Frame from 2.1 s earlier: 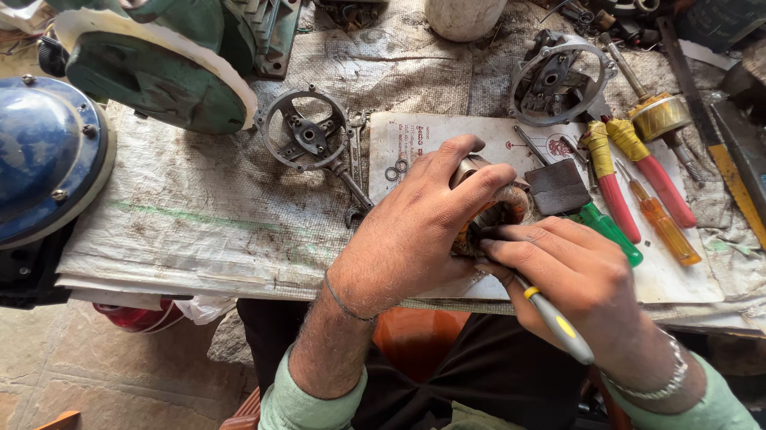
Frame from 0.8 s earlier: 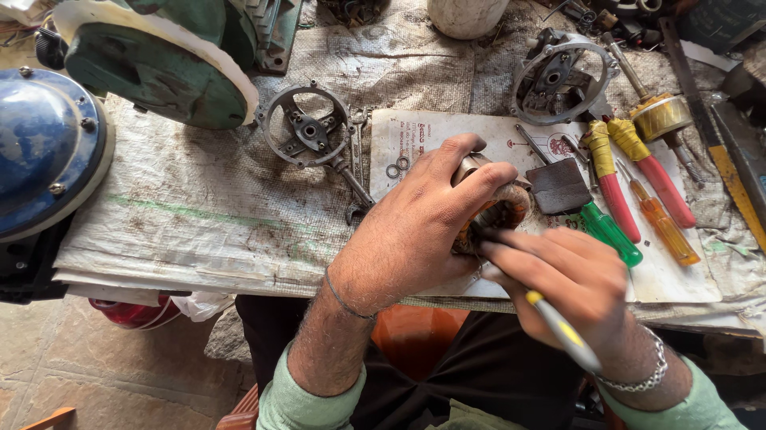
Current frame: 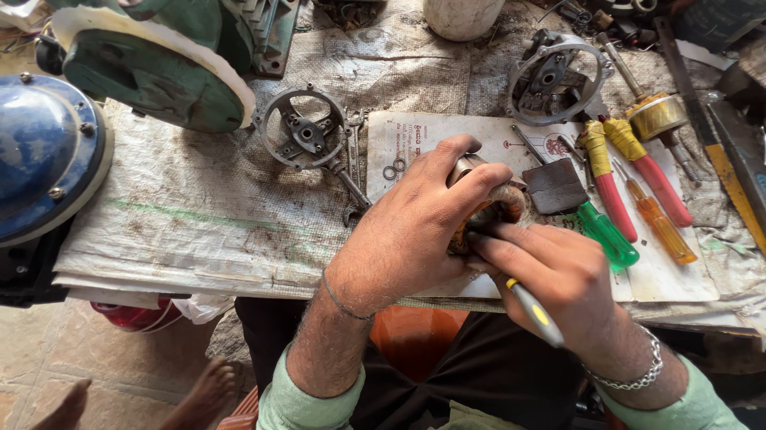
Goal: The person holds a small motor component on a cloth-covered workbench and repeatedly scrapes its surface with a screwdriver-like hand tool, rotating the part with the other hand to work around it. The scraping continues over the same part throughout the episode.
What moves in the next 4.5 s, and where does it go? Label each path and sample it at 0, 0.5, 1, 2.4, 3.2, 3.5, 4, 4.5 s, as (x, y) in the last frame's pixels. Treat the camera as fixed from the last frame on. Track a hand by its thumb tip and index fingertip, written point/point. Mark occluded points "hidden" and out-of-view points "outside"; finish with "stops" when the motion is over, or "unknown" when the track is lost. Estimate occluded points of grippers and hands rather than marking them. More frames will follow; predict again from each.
hand file with grey and yellow handle: (511, 283) (521, 296) (524, 298) (528, 304) (523, 297) (533, 302) (553, 304) (531, 294)
left hand: (475, 266)/(506, 173) (473, 267)/(504, 173) (469, 267)/(499, 174) (456, 263)/(506, 176) (466, 263)/(503, 176) stops
right hand: (494, 267)/(483, 244) (492, 270)/(485, 248) (479, 266)/(484, 250) (486, 271)/(486, 253) (493, 275)/(486, 254) (485, 269)/(487, 251) (496, 266)/(499, 250) (489, 269)/(492, 252)

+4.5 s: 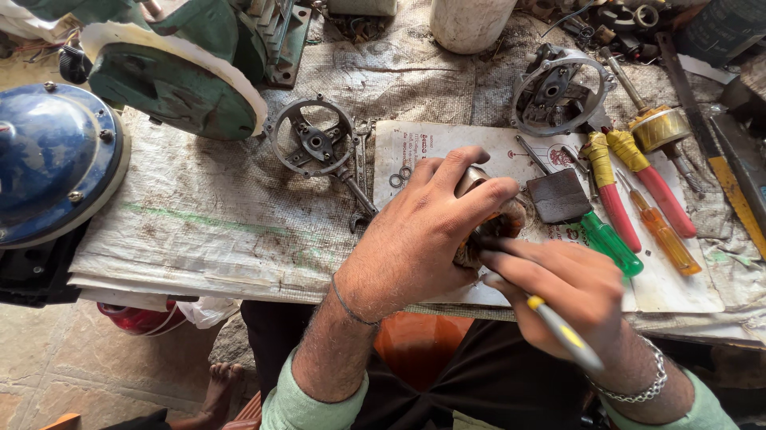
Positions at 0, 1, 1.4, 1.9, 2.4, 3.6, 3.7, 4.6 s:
hand file with grey and yellow handle: (535, 303) (554, 314) (528, 307) (548, 308) (535, 292) (525, 293) (552, 303) (520, 293)
left hand: (472, 267)/(514, 183) (475, 269)/(517, 188) (474, 268)/(515, 188) (477, 269)/(518, 183) (481, 262)/(499, 172) (466, 276)/(510, 173) (467, 271)/(512, 175) (459, 275)/(513, 175)

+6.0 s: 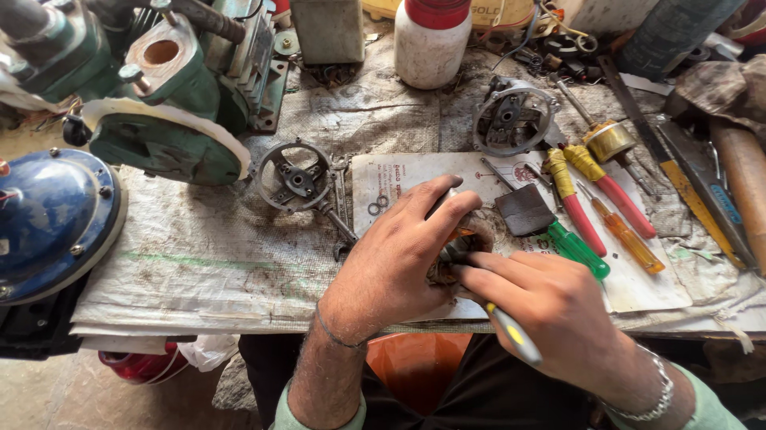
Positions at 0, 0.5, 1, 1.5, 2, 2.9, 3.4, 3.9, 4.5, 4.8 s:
small motor stator with copper windings: (461, 241) (464, 239) (469, 240) (470, 237) (472, 236) (477, 233) (475, 233) (471, 235) (461, 241) (459, 241)
hand file with grey and yellow handle: (491, 308) (500, 310) (520, 309) (521, 309) (531, 317) (527, 307) (536, 320) (589, 301) (665, 218) (655, 220)
left hand: (449, 290)/(472, 199) (455, 285)/(478, 195) (455, 284)/(480, 191) (461, 284)/(484, 189) (465, 283)/(485, 190) (467, 285)/(491, 191) (471, 283)/(489, 188) (460, 287)/(488, 188) (455, 287)/(478, 188) (451, 286)/(477, 188)
right hand: (489, 303)/(466, 273) (496, 301)/(470, 273) (520, 306)/(480, 274) (518, 305)/(483, 274) (496, 297)/(483, 276) (507, 297)/(486, 273) (510, 298)/(483, 271) (519, 279)/(510, 259) (622, 213)/(631, 218) (614, 212)/(626, 220)

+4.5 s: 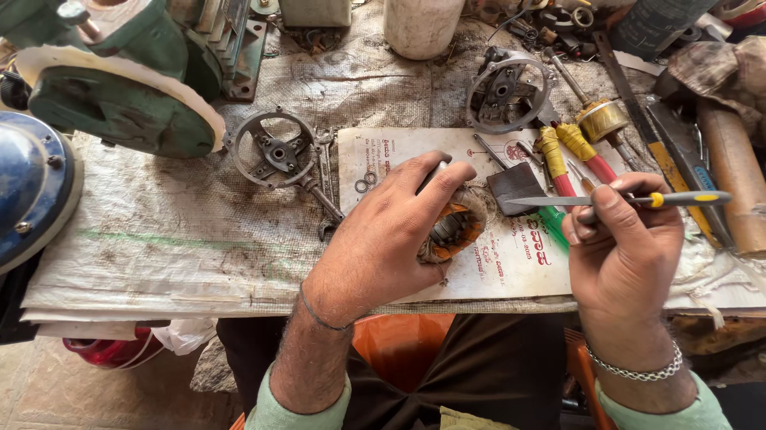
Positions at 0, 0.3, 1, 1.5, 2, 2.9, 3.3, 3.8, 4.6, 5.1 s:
small motor stator with copper windings: (450, 221) (448, 221) (449, 221) (449, 221) (455, 218) (465, 215) (468, 214) (467, 215) stops
hand file with grey and yellow handle: (649, 199) (639, 202) (652, 211) (645, 209) (596, 369) (515, 287) (518, 290) (510, 290) (514, 300) (501, 296)
left hand: (442, 268)/(469, 166) (438, 267)/(468, 166) (440, 265)/(467, 167) (438, 265)/(467, 167) (447, 264)/(471, 161) (453, 264)/(479, 164) stops
right hand: (608, 194)/(615, 199) (600, 194)/(611, 201) (615, 194)/(622, 214) (613, 192)/(620, 207) (523, 325)/(541, 311) (500, 267)/(481, 247) (499, 271)/(483, 253) (500, 276)/(476, 251) (485, 270)/(474, 257) (493, 281)/(469, 259)

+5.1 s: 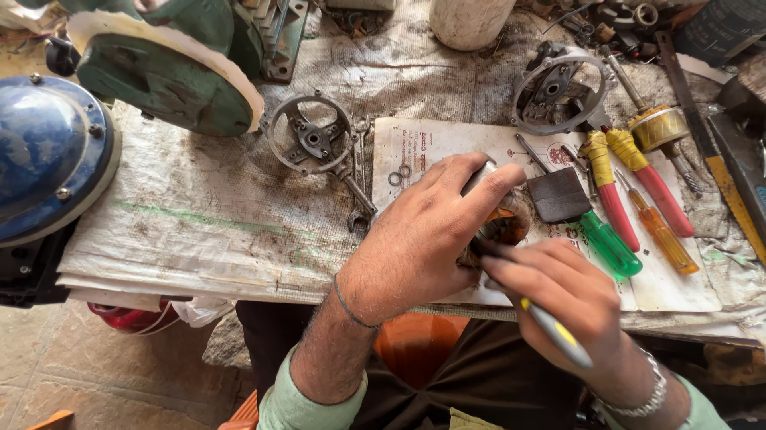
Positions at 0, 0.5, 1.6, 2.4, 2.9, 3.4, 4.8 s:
hand file with grey and yellow handle: (527, 305) (545, 305) (555, 306) (540, 300) (540, 306) (543, 315) (550, 330)
left hand: (480, 263)/(519, 165) (483, 265)/(524, 165) (477, 262)/(510, 158) (476, 271)/(525, 164) (476, 270)/(520, 166) (475, 268)/(519, 163) (463, 264)/(525, 170)
right hand: (519, 287)/(497, 263) (537, 290)/(508, 255) (530, 279)/(511, 261) (530, 286)/(505, 258) (535, 299)/(506, 265) (531, 293)/(508, 269) (521, 297)/(510, 277)

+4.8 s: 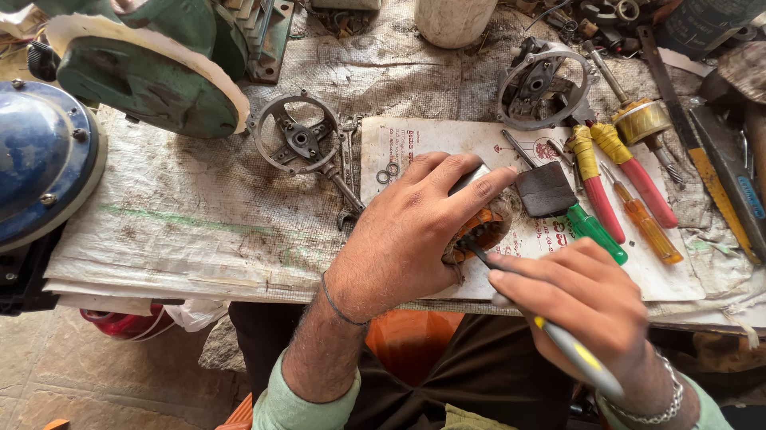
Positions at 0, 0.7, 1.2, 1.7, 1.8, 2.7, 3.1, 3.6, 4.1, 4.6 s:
hand file with grey and yellow handle: (540, 322) (520, 302) (530, 315) (519, 293) (525, 299) (523, 309) (521, 304) (528, 309) (507, 301) (487, 289)
left hand: (454, 261)/(511, 165) (457, 267)/(503, 166) (460, 265)/(503, 162) (457, 266)/(503, 163) (459, 266)/(505, 164) (456, 265)/(500, 166) (458, 264)/(500, 163) (454, 261)/(500, 166) (444, 265)/(493, 168) (445, 265)/(490, 170)
right hand: (512, 292)/(499, 272) (515, 289)/(487, 261) (514, 283)/(491, 259) (500, 278)/(486, 257) (497, 274)/(488, 254) (502, 278)/(489, 259) (504, 280)/(488, 256) (505, 274)/(492, 259) (498, 281)/(476, 256) (484, 290)/(467, 260)

